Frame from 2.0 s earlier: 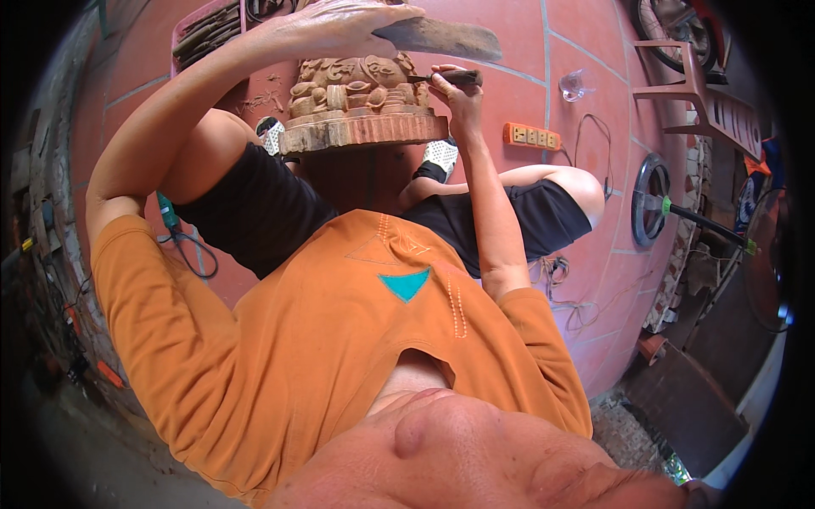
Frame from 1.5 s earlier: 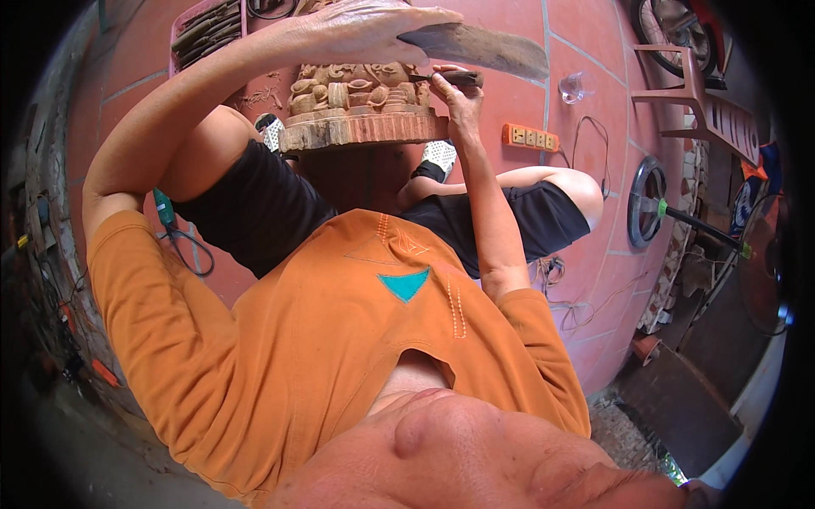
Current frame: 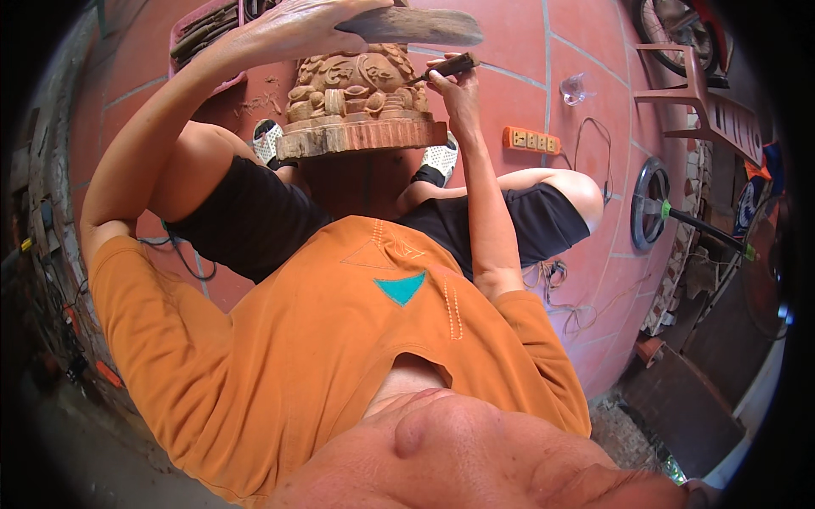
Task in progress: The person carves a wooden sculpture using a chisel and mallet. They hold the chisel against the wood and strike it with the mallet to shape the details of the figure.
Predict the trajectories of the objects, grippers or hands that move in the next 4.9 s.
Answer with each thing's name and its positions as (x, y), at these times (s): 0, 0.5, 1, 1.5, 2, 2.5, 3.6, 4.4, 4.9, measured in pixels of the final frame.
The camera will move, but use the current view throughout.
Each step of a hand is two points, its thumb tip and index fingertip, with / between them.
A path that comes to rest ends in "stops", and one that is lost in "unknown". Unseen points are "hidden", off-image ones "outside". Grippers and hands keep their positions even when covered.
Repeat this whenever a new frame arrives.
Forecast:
flat wooden mallet: (410, 25) (428, 22) (456, 27) (468, 24) (431, 26) (444, 23) (420, 18) (417, 37) (409, 32)
dark-handled chisel: (446, 67) (440, 65) (439, 65) (437, 63) (448, 67) (435, 60) (433, 60) (416, 65) (418, 60)
left hand: (361, 46)/outside (376, 44)/outside (402, 48)/(426, 5) (416, 46)/(435, 14) (387, 41)/(408, 3) (394, 42)/(413, 2) (373, 38)/outside (363, 67)/(356, 36) (355, 68)/(348, 34)
right hand: (432, 72)/(444, 56) (426, 69)/(436, 57) (427, 68)/(432, 57) (425, 68)/(430, 57) (433, 68)/(440, 61) (420, 66)/(427, 57) (416, 67)/(422, 59) (399, 73)/(404, 64) (401, 67)/(409, 62)

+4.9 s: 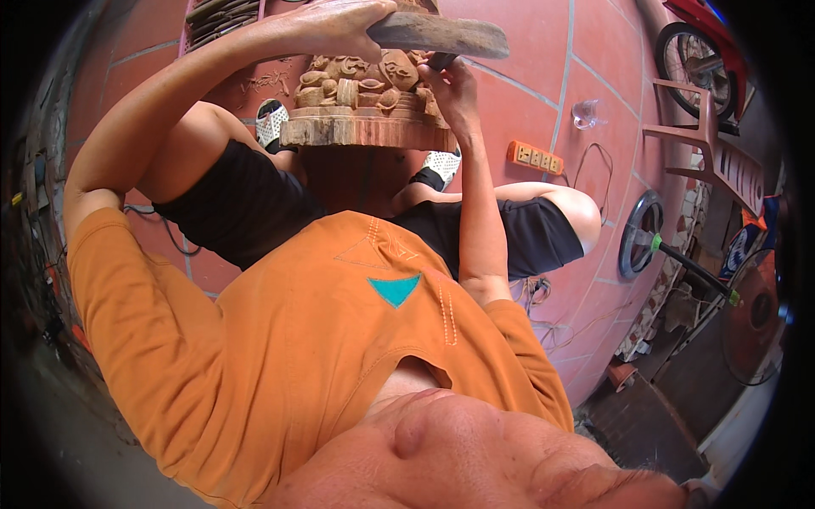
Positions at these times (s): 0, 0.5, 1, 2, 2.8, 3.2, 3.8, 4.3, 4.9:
flat wooden mallet: (438, 34) (442, 19) (454, 21) (444, 20) (454, 18) (454, 29) (434, 18) (451, 26) (481, 46)
dark-handled chisel: (438, 62) (442, 58) (434, 61) (432, 66) (434, 66) (431, 65) (455, 67) (441, 74) (441, 74)
left hand: (377, 62)/(374, 26) (374, 46)/(373, 12) (389, 50)/(391, 15) (383, 47)/(375, 10) (390, 44)/(387, 8) (395, 51)/(394, 18) (373, 44)/(362, 9) (392, 48)/(382, 15) (416, 62)/(425, 21)
right hand: (421, 67)/(429, 63) (421, 64)/(429, 60) (412, 67)/(429, 62) (412, 75)/(424, 63) (411, 73)/(426, 58) (411, 71)/(424, 63) (444, 60)/(445, 60) (427, 70)/(431, 71) (426, 69)/(429, 67)

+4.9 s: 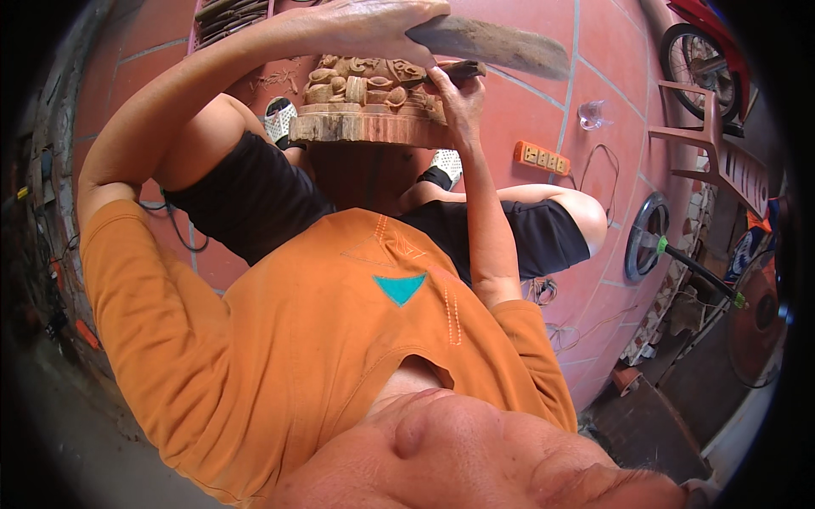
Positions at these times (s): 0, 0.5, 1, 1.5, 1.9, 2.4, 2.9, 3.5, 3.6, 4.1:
flat wooden mallet: (488, 43) (462, 35) (454, 27) (463, 27) (461, 40) (456, 38) (454, 26) (451, 41) (450, 36) (448, 30)
dark-handled chisel: (448, 73) (450, 73) (449, 68) (446, 67) (447, 66) (448, 68) (443, 60) (438, 65) (433, 59) (441, 57)
left hand: (424, 58)/(433, 18) (405, 52)/(409, 16) (394, 46)/(386, 11) (407, 46)/(396, 9) (405, 54)/(407, 20) (395, 53)/(393, 21) (395, 44)/(388, 11) (395, 58)/(386, 23) (395, 53)/(387, 19) (387, 46)/(382, 15)
right hand: (433, 68)/(436, 66) (441, 66)/(443, 67) (436, 62)/(438, 60) (425, 62)/(431, 64) (422, 61)/(426, 61) (428, 62)/(432, 61) (421, 56)/(429, 55) (406, 58)/(417, 58) (404, 54)/(414, 54) (413, 50)/(419, 56)

